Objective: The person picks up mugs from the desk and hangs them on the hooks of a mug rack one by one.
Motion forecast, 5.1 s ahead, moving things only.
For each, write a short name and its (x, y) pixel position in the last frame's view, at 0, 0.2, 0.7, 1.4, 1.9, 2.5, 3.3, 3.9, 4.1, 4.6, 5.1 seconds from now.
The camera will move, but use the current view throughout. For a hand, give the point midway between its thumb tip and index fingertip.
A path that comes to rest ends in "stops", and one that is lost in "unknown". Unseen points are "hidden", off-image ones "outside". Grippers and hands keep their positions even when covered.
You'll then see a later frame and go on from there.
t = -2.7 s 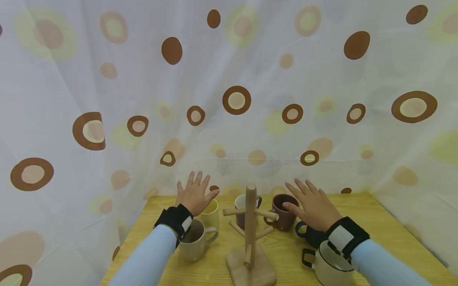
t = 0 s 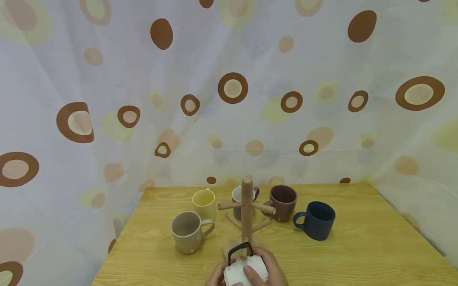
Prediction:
white ribbed mug with black handle: (245, 273) (244, 268) (243, 266) (244, 268) (248, 267) stops
dark blue mug: (318, 220) (318, 220) (318, 220) (318, 220) (318, 220) (318, 220) (316, 223) (315, 221) (315, 223) (314, 225) (284, 228)
left hand: (243, 264) (242, 259) (242, 245) (249, 237) stops
right hand: (250, 250) (250, 247) (251, 245) (249, 246) (261, 238) (303, 204) (310, 210) (308, 210) (309, 211) (313, 210) (291, 211)

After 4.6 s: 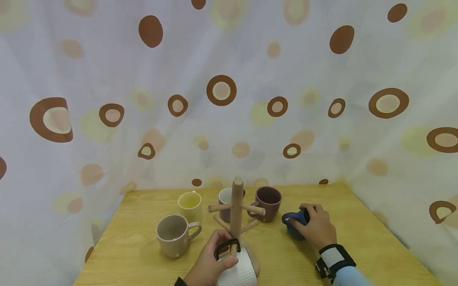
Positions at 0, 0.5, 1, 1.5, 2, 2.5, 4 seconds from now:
white ribbed mug with black handle: (238, 269) (238, 266) (237, 267) (237, 269) (236, 270) (237, 269) (227, 264)
dark blue mug: (299, 224) (272, 228) (260, 235) (255, 240) (253, 238) (254, 237) (256, 242)
right hand: (296, 210) (276, 211) (265, 222) (258, 229) stops

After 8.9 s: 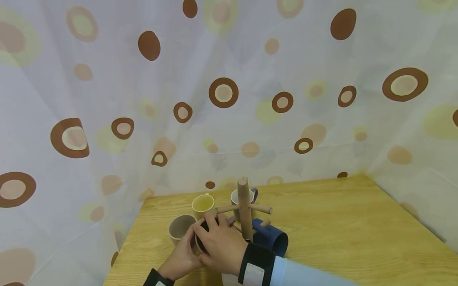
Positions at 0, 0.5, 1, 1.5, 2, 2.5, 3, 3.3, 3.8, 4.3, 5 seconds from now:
maroon mug: (210, 235) (209, 237) (211, 238) (213, 241) (213, 243) (216, 243) (222, 240) stops
lavender mug with white interior: (242, 204) (242, 204) (242, 204) (242, 204) (242, 204) (242, 204) (242, 204) (242, 204) (242, 204) (248, 195) (302, 216)
left hand: (217, 232) (217, 232) (220, 233) (220, 236) (220, 236) (222, 234) (222, 234) (222, 232) (220, 234) (207, 239) (221, 245)
right hand: (203, 237) (204, 242) (207, 241) (210, 247) (219, 255) (256, 221) (269, 171) (252, 175) (235, 199) (246, 187) (309, 217)

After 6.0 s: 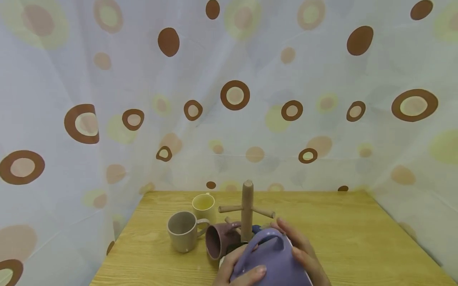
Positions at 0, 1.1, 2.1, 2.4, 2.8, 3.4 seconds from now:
lavender mug with white interior: (272, 264) (277, 242) (267, 235) (268, 236) (271, 233) (271, 233)
left hand: (272, 277) (280, 247) (209, 221) (206, 218) (210, 223) (202, 222)
right hand: (291, 258) (278, 207) (273, 205) (279, 205) (282, 208) (283, 209)

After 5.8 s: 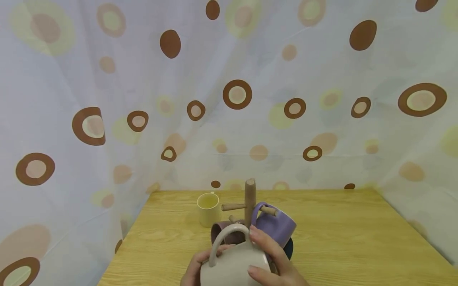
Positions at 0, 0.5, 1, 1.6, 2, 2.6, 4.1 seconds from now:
beige mug: (235, 266) (208, 241) (223, 238) (230, 235) (229, 235) (229, 238) (231, 240)
pale yellow mug: (208, 209) (208, 209) (208, 209) (208, 209) (208, 209) (208, 209) (192, 219)
left hand: (225, 259) (198, 221) (213, 216) (223, 213) (223, 212) (213, 197) (200, 204)
right hand: (250, 272) (208, 251) (212, 245) (221, 243) (220, 244) (222, 258) (257, 261)

